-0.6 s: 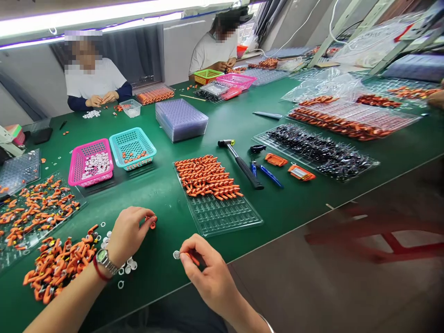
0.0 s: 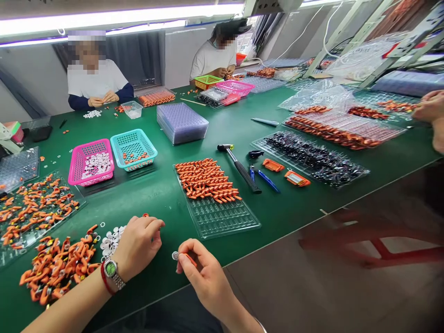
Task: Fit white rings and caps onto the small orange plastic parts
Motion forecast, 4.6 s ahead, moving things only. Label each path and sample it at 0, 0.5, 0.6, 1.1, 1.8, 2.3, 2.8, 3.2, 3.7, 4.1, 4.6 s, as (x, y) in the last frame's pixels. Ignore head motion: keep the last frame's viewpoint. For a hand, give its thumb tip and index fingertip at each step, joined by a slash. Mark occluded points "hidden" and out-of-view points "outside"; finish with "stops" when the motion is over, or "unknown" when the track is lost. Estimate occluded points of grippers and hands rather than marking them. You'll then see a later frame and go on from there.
orange earbud-shaped part with white ring: (184, 260) (170, 277) (167, 278) (158, 283) (156, 288) (154, 288) (155, 290) (155, 291) (153, 293) (153, 287) (152, 295)
small round orange cap: hidden (146, 282) (141, 284) (133, 289) (134, 289) (136, 292) (137, 292) (137, 290) (136, 295) (134, 298) hidden
left hand: (156, 232)/(166, 229) (147, 284)/(153, 280) (145, 288)/(145, 277) (137, 293)/(133, 284) (140, 296)/(136, 289) (138, 300)/(137, 292) (139, 296)/(141, 284) (144, 296)/(145, 287) (142, 296)/(143, 290) (141, 300)/(141, 297) (138, 306)/(143, 302)
right hand: (180, 253)/(179, 261) (161, 274)/(163, 282) (158, 276)/(161, 284) (151, 285)/(156, 291) (147, 287)/(151, 295) (150, 293)/(148, 295) (152, 290)/(150, 297) (154, 289)/(150, 298) (153, 293)/(151, 299) (148, 297)/(147, 295) (133, 307)/(145, 305)

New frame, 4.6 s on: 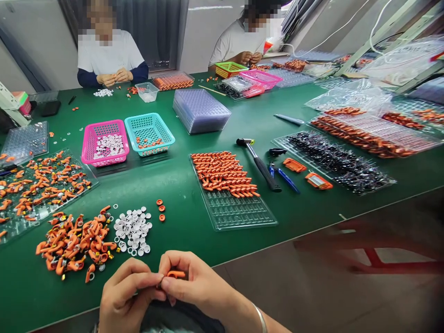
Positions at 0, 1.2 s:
orange earbud-shaped part with white ring: (173, 276) (163, 282)

